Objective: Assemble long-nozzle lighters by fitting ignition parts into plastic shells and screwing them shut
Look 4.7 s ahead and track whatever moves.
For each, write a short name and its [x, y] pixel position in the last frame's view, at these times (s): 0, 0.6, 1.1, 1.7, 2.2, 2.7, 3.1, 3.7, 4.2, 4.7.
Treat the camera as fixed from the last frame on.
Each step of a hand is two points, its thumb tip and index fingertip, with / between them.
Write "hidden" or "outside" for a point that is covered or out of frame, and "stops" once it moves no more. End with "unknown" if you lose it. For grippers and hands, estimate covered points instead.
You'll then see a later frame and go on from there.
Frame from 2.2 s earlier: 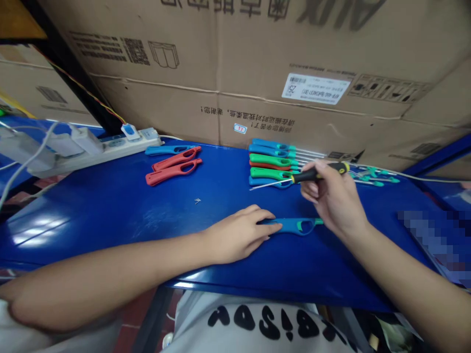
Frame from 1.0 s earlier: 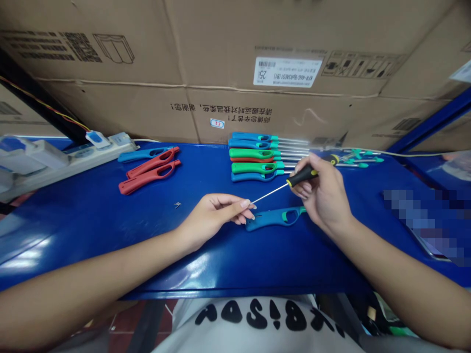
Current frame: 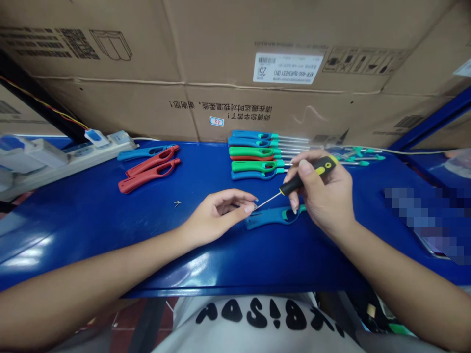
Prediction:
black and yellow screwdriver: [296, 182] [299, 176] [284, 179] [282, 183] [269, 180] [249, 191] [256, 185] [269, 182] [261, 179] [264, 189]
blue long-nozzle lighter: [277, 216] [275, 216] [271, 214] [270, 214] [268, 214] [262, 218] [270, 214] stops
left hand: [254, 209]/[256, 204] [252, 217]/[255, 217] [257, 232]/[263, 220] [252, 226]/[261, 213] [251, 226]/[259, 219] stops
right hand: [300, 160]/[297, 164] [290, 173]/[302, 154] [271, 199]/[288, 155] [269, 204]/[288, 162] [259, 199]/[259, 159] [241, 195]/[229, 173] [262, 182]/[243, 157] [262, 178]/[250, 157] [268, 175]/[248, 153] [265, 181]/[245, 160]

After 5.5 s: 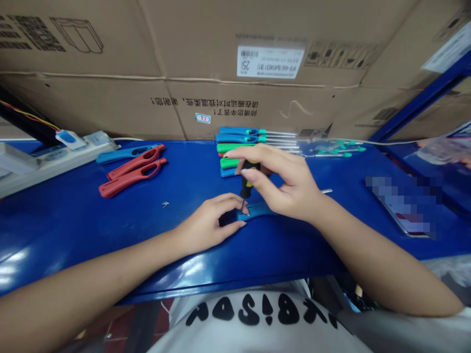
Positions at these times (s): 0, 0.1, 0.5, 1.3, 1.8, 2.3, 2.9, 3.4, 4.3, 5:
black and yellow screwdriver: [248, 179] [259, 179] [250, 181] [256, 176] [247, 176] [257, 178] [256, 177] [248, 181] stops
right hand: [248, 175]/[230, 158] [246, 177]/[232, 159] [251, 176]/[226, 152] [243, 185]/[232, 162] [253, 173]/[230, 157] [247, 183]/[234, 163] [248, 180]/[236, 165] [254, 175]/[229, 163] [254, 174]/[233, 162] [244, 188]/[234, 172]

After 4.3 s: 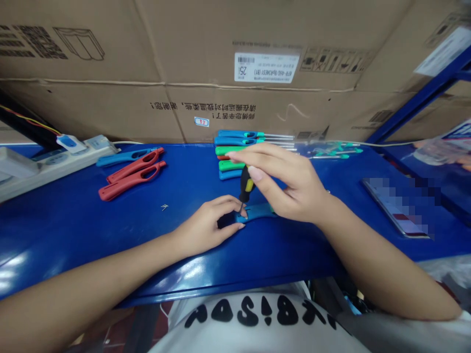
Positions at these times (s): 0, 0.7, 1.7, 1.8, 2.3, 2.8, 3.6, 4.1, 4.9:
black and yellow screwdriver: [247, 183] [250, 186] [369, 125] [364, 141] [345, 194] [342, 197] [340, 196] [342, 188] hidden
blue long-nozzle lighter: [260, 211] [257, 212] [249, 216] [248, 215] [193, 160] [147, 161] [172, 168] [168, 170] [168, 170]
red lighter shell half: [130, 182] [130, 182] [130, 182] [130, 182] [130, 182] [130, 182] [130, 177] [129, 175] [106, 158]
red lighter shell half: hidden hidden hidden hidden hidden hidden hidden [130, 179] [112, 165]
left hand: [244, 224]/[248, 219] [244, 224]/[248, 218] [223, 224]/[235, 207] [224, 221]/[233, 209] [173, 181]/[175, 175] [135, 180]/[132, 183] [159, 180]/[157, 175] [119, 188]/[118, 176] [89, 174]/[83, 164]
right hand: [251, 176]/[230, 166] [241, 190]/[231, 175] [341, 130]/[355, 126] [349, 140]/[359, 137] [338, 192]/[332, 184] [332, 195]/[326, 186] [331, 194]/[326, 184] [330, 186]/[330, 179] [305, 159]/[306, 157]

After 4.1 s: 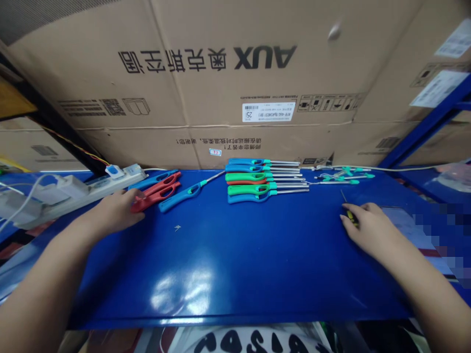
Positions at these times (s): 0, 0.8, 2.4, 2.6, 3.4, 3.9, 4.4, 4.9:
black and yellow screwdriver: [351, 216] hidden [330, 199] stops
red lighter shell half: [155, 198] [142, 187] [251, 218] [246, 215] stops
red lighter shell half: [155, 201] [145, 192] [258, 244] [260, 243] [259, 236] [250, 232] stops
metal nozzle with ignition wires: hidden hidden hidden hidden hidden [306, 175] [267, 204] [271, 225]
left hand: [145, 209]/[145, 198] [128, 199]/[125, 190] [236, 224]/[241, 216] [242, 237]/[235, 245] [240, 244]/[246, 241] [230, 240]/[229, 241] [236, 227]/[232, 213] [238, 230]/[241, 223]
right hand: [339, 213]/[340, 205] [306, 187]/[308, 185] [273, 211]/[278, 215] [324, 176]/[315, 170] unknown

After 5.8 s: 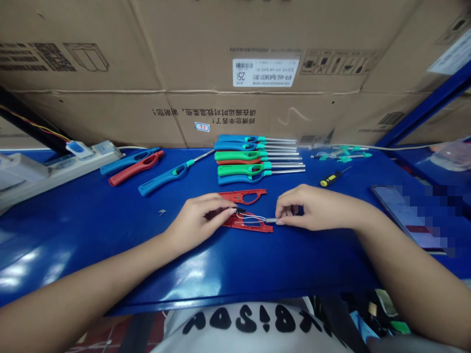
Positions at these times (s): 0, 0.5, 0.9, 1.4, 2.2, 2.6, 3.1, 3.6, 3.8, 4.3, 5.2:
red lighter shell half: [240, 223] [240, 224] [239, 225] [238, 223] [237, 218] [239, 217] [237, 214] stops
metal nozzle with ignition wires: [269, 221] [267, 226] [267, 233] [265, 228] [267, 220] [266, 219] [259, 221] [251, 218] stops
left hand: [234, 211]/[238, 209] [233, 216]/[235, 218] [233, 216]/[236, 219] [232, 215]/[235, 218] [235, 230]/[234, 222] [239, 249]/[232, 235] [235, 238]/[234, 238] [236, 229]/[235, 228] [234, 225]/[235, 224] [232, 214]/[231, 218] [233, 219]/[235, 217]
right hand: [280, 223]/[280, 225] [280, 229]/[281, 232] [279, 237]/[281, 239] [276, 230]/[281, 234] [275, 219]/[283, 227] [281, 221]/[283, 229] [263, 220]/[271, 226] [259, 222]/[257, 219] [255, 221]/[254, 221] [257, 221]/[256, 221] [259, 213]/[250, 217]

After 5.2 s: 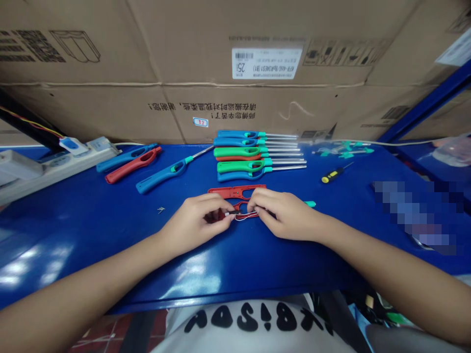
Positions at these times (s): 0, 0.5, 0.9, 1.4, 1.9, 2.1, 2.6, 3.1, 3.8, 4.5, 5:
red lighter shell half: [238, 210] [238, 212] [237, 212] [237, 214] [235, 214] [235, 214] [235, 214] [237, 214] [242, 223] stops
left hand: [233, 216]/[236, 215] [234, 211]/[236, 211] [231, 210]/[236, 209] [230, 215]/[238, 210] [230, 209]/[236, 208] [230, 210]/[237, 209] [231, 214]/[239, 213] [230, 218]/[238, 214] [235, 227]/[246, 220] [235, 229]/[241, 224] [233, 229]/[241, 218]
right hand: [260, 210]/[251, 214] [252, 219]/[251, 216] [251, 213]/[251, 216] [249, 216]/[251, 216] [250, 215]/[252, 216] [250, 215]/[251, 218] [252, 213]/[252, 216] [253, 221]/[252, 218] [249, 218]/[252, 217] [255, 216]/[256, 219] [253, 218]/[251, 217]

